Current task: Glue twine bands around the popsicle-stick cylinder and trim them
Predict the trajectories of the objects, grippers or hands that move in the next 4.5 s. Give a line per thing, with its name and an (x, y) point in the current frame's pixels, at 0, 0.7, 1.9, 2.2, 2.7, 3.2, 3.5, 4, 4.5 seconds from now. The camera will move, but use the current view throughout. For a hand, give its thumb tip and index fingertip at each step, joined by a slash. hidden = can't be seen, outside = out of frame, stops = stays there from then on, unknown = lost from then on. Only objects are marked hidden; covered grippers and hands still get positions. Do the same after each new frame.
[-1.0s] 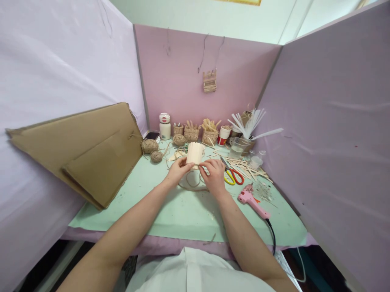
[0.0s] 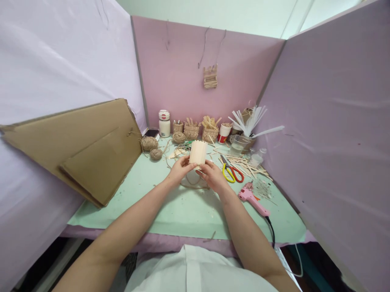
popsicle-stick cylinder: (198, 152) (200, 152) (197, 149) (199, 151) (193, 148) (200, 156) (200, 158) (184, 156) (167, 147)
left hand: (198, 163)/(194, 157) (192, 160)/(194, 156) (192, 159)/(193, 154) (194, 161)/(193, 153) (192, 159)/(193, 153) (190, 159)/(203, 167) (194, 160)/(194, 153) (184, 154)/(190, 153) (169, 146)/(168, 141)
right hand: (199, 164)/(198, 160) (201, 163)/(200, 157) (196, 166)/(205, 152) (198, 165)/(204, 155) (199, 164)/(204, 155) (210, 156)/(200, 158) (197, 166)/(204, 153) (194, 168)/(201, 153) (204, 163)/(204, 160)

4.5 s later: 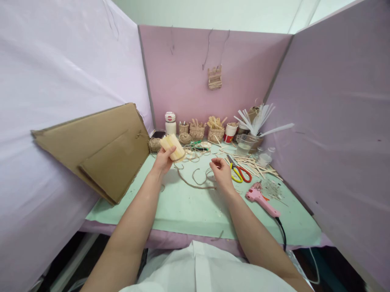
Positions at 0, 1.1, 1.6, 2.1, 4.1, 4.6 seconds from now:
popsicle-stick cylinder: (173, 148) (186, 158) (191, 159) hidden (182, 157) (182, 157)
length of braided jute twine: (196, 187) (218, 166) (211, 172) (210, 174) (197, 186) (195, 180)
scissors with yellow and red handles: (237, 170) (237, 170) (237, 170) (237, 170) (237, 162) (206, 173)
left hand: (176, 146)/(174, 141) (194, 165)/(191, 151) (193, 162)/(191, 150) unknown
right hand: (210, 162)/(210, 160) (216, 147)/(218, 149) (208, 156)/(210, 156) (205, 158)/(206, 159) (238, 168)/(239, 171) (205, 185)/(207, 180)

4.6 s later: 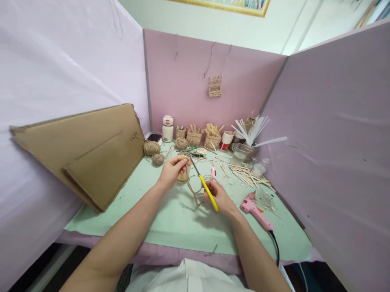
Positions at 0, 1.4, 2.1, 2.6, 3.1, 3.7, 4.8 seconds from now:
length of braided jute twine: (192, 189) (189, 198) (193, 208) (188, 188) (183, 180) (179, 187) (189, 186)
scissors with yellow and red handles: (204, 182) (205, 187) (218, 180) (219, 179) (213, 182) (206, 187) (222, 170)
left hand: (189, 159)/(190, 161) (197, 170)/(194, 173) (200, 189)/(205, 186) (203, 214)/(205, 216) (193, 163)/(191, 163) (198, 170)/(195, 172) (202, 174)/(197, 170)
right hand: (201, 195)/(203, 189) (202, 193)/(207, 196) (213, 181)/(213, 186) (214, 181)/(214, 186) unknown

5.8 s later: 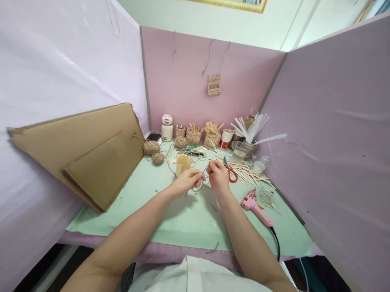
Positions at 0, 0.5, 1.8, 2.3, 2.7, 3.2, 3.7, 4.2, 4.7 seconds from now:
popsicle-stick cylinder: (183, 164) (183, 164) (191, 164) (187, 157) (183, 158) (185, 161) (163, 149) (185, 162) (191, 164)
length of braided jute twine: (204, 171) (216, 163) (210, 203) (202, 174) (200, 173) (196, 174) (214, 171) (218, 206) (213, 205)
left hand: (206, 174)/(205, 181) (176, 152)/(174, 150) (182, 163)/(188, 156) (179, 152)/(185, 151) (174, 152)/(186, 152) (178, 155)/(191, 158) (154, 145)/(168, 141) (175, 154)/(189, 156) (181, 157)/(191, 159)
right hand: (209, 161)/(210, 165) (220, 158)/(223, 164) (200, 170)/(198, 179) (189, 178)/(198, 167) (192, 175)/(194, 166) (194, 174)/(194, 175) (210, 171)/(212, 162) (209, 167)/(207, 163) (190, 178)/(188, 172)

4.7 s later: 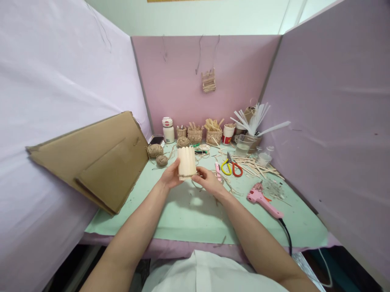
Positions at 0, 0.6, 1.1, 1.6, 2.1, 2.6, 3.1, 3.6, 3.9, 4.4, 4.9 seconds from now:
popsicle-stick cylinder: (187, 162) (189, 161) (187, 160) (190, 160) (188, 163) (188, 167) (191, 174) stops
left hand: (181, 157)/(191, 157) (188, 160)/(190, 155) (187, 160)/(187, 154) (183, 155)/(191, 155) (185, 158)/(188, 155) (190, 162)/(189, 157) (196, 169)/(193, 160) (196, 168)/(194, 162) (198, 168)/(195, 160) (197, 167)/(194, 160) (194, 166)/(192, 160)
right hand: (191, 176)/(190, 170) (191, 175)/(197, 167) (194, 171)/(197, 167) (196, 168)/(198, 173) (205, 165)/(200, 167) (204, 164)/(205, 164) (199, 167)/(200, 167) stops

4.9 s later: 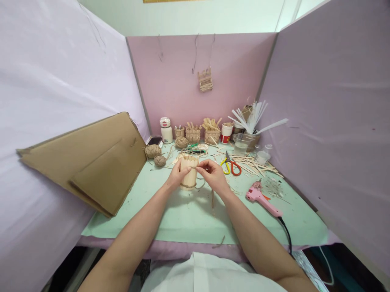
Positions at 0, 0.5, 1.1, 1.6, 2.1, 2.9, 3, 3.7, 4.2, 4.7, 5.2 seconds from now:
length of braided jute twine: (213, 195) (212, 193) (197, 168) (197, 167) (196, 170) (198, 170) (196, 166) (191, 160) (182, 159) hidden hidden
pink hot glue gun: (261, 200) (261, 200) (261, 200) (261, 200) (261, 200) (261, 200) (261, 200) (259, 196) (259, 188) (226, 178) (223, 178)
left hand: (192, 166)/(190, 159) (190, 167)/(191, 159) (185, 165)/(196, 162) (180, 162)/(195, 160) (184, 165)/(201, 164) (187, 165)/(201, 167) (188, 163)/(199, 166) (189, 160)/(189, 160) (188, 159)/(190, 160) (191, 164)/(191, 158) (195, 168)/(193, 160)
right hand: (196, 167)/(199, 167) (196, 167)/(200, 169) (199, 167)/(201, 168) (201, 168)/(202, 170) (199, 170)/(202, 173) (202, 168)/(203, 165) (206, 165)/(207, 161) (260, 197)/(266, 193) (256, 190)/(267, 197) (227, 184)/(217, 181) (224, 184)/(214, 187)

